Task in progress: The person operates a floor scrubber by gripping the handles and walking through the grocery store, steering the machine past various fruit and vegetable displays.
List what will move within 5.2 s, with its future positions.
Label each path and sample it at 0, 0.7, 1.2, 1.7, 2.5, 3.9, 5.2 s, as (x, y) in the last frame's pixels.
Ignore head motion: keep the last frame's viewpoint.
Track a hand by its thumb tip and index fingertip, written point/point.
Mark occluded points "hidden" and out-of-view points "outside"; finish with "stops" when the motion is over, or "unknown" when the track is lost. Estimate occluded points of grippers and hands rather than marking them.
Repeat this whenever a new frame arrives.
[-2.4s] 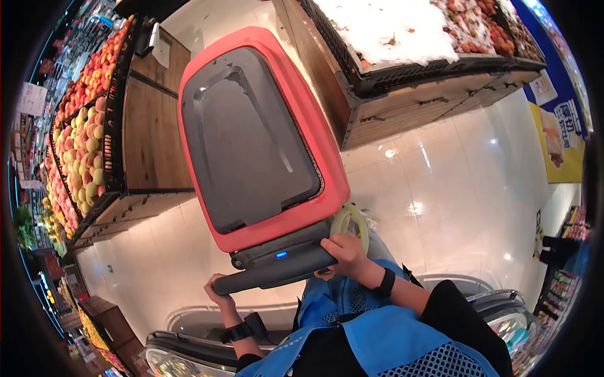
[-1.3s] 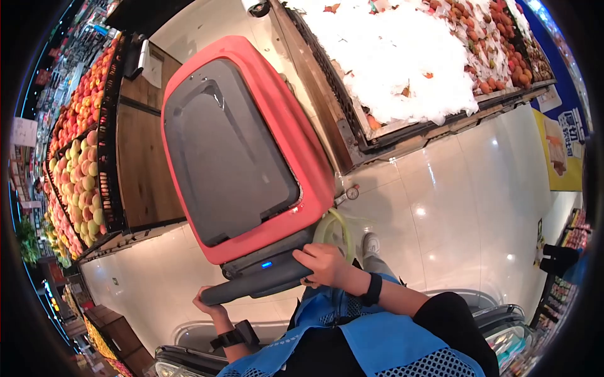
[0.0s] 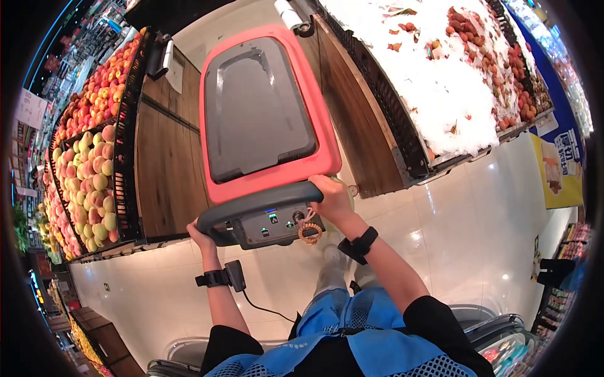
red and gray floor scrubber: (264, 134) (273, 111) (269, 96) (259, 72) (245, 28) outside outside
left hand: (189, 222)/(201, 214) (189, 222)/(200, 216) (187, 199)/(196, 194) (180, 158)/(190, 153) (179, 80)/(188, 80) (180, 37)/(184, 37) (184, 7)/(188, 8)
right hand: (313, 195)/(310, 181) (319, 193)/(313, 165) (312, 160)/(307, 133) (295, 109)/(291, 90) (265, 46)/(265, 37) (243, 1)/outside outside

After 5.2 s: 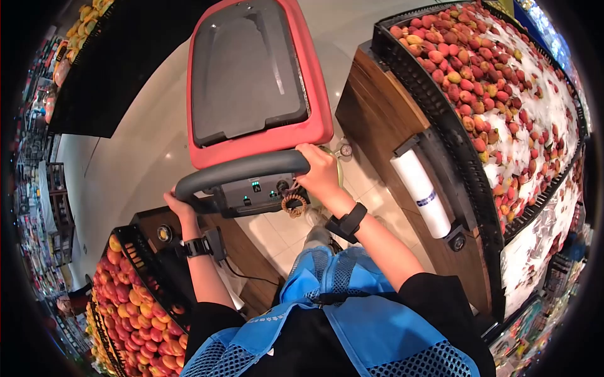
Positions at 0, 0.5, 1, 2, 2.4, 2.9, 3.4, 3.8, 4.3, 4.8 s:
red and gray floor scrubber: (253, 102) (218, 70) (210, 35) outside outside outside outside outside outside outside
left hand: (167, 191)/(177, 186) (140, 133)/(149, 130) (134, 85)/(142, 84) outside/(168, 4) outside outside outside outside outside outside
right hand: (298, 166)/(297, 150) (234, 119)/(233, 102) (198, 79)/(200, 63) (195, 9)/(198, 1) outside outside outside outside outside outside

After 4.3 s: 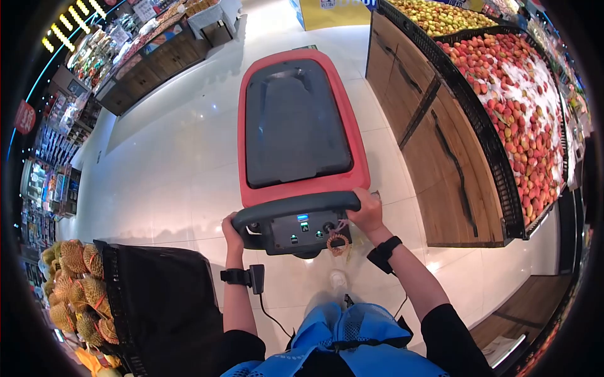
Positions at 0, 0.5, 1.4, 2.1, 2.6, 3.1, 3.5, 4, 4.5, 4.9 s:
red and gray floor scrubber: (300, 151) (305, 101) (303, 36) (291, 12) outside outside outside outside (194, 0) (188, 6)
left hand: (227, 217)/(239, 213) (237, 162)/(252, 166) (274, 88)/(284, 88) (270, 45)/(279, 46) (262, 23)/(270, 24) (245, 15)/(251, 16) (224, 14)/(229, 14) (201, 5)/(205, 7) (189, 8)/(191, 10) (184, 13)/(183, 15)
right hand: (348, 205)/(354, 191) (350, 138)/(352, 122) (356, 51)/(353, 41) (331, 17)/(328, 11) outside outside outside outside outside outside

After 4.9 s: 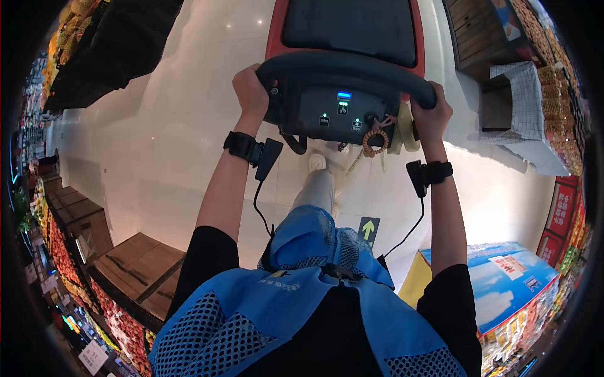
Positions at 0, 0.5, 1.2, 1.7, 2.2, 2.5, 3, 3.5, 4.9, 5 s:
red and gray floor scrubber: (345, 47) outside outside outside outside outside hidden hidden hidden hidden
left hand: (270, 73)/(269, 72) outside outside outside outside outside outside outside unknown
right hand: (412, 93)/(425, 83) (424, 14)/(434, 8) outside outside outside outside unknown

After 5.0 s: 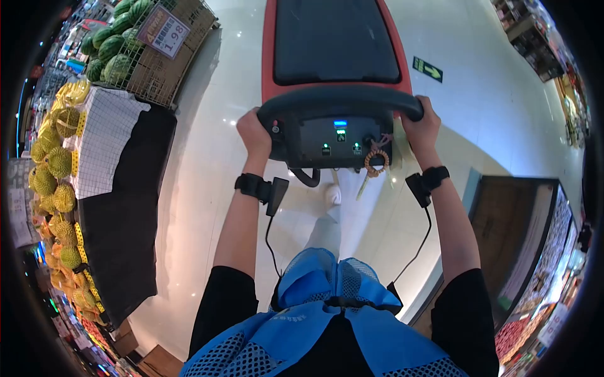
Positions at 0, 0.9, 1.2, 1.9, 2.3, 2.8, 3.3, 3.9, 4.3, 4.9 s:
red and gray floor scrubber: (336, 66) outside outside outside outside outside outside outside outside outside
left hand: (269, 113)/(267, 111) outside outside outside outside outside outside outside outside outside
right hand: (401, 109)/(414, 98) outside outside outside outside unknown

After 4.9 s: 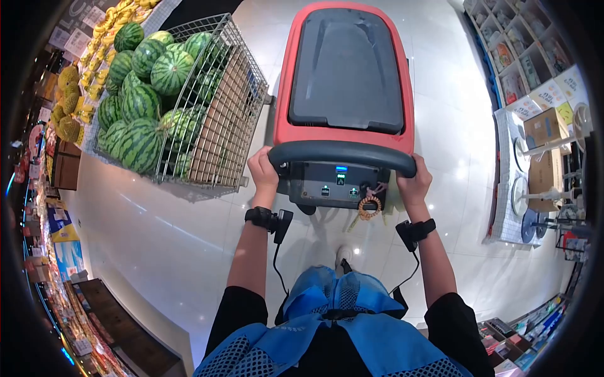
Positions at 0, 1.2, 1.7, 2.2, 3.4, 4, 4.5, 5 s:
red and gray floor scrubber: (344, 98) outside outside outside outside outside outside outside
left hand: (265, 150)/(274, 150) outside outside outside outside outside outside outside
right hand: (401, 166)/(410, 155) outside outside outside outside outside outside outside

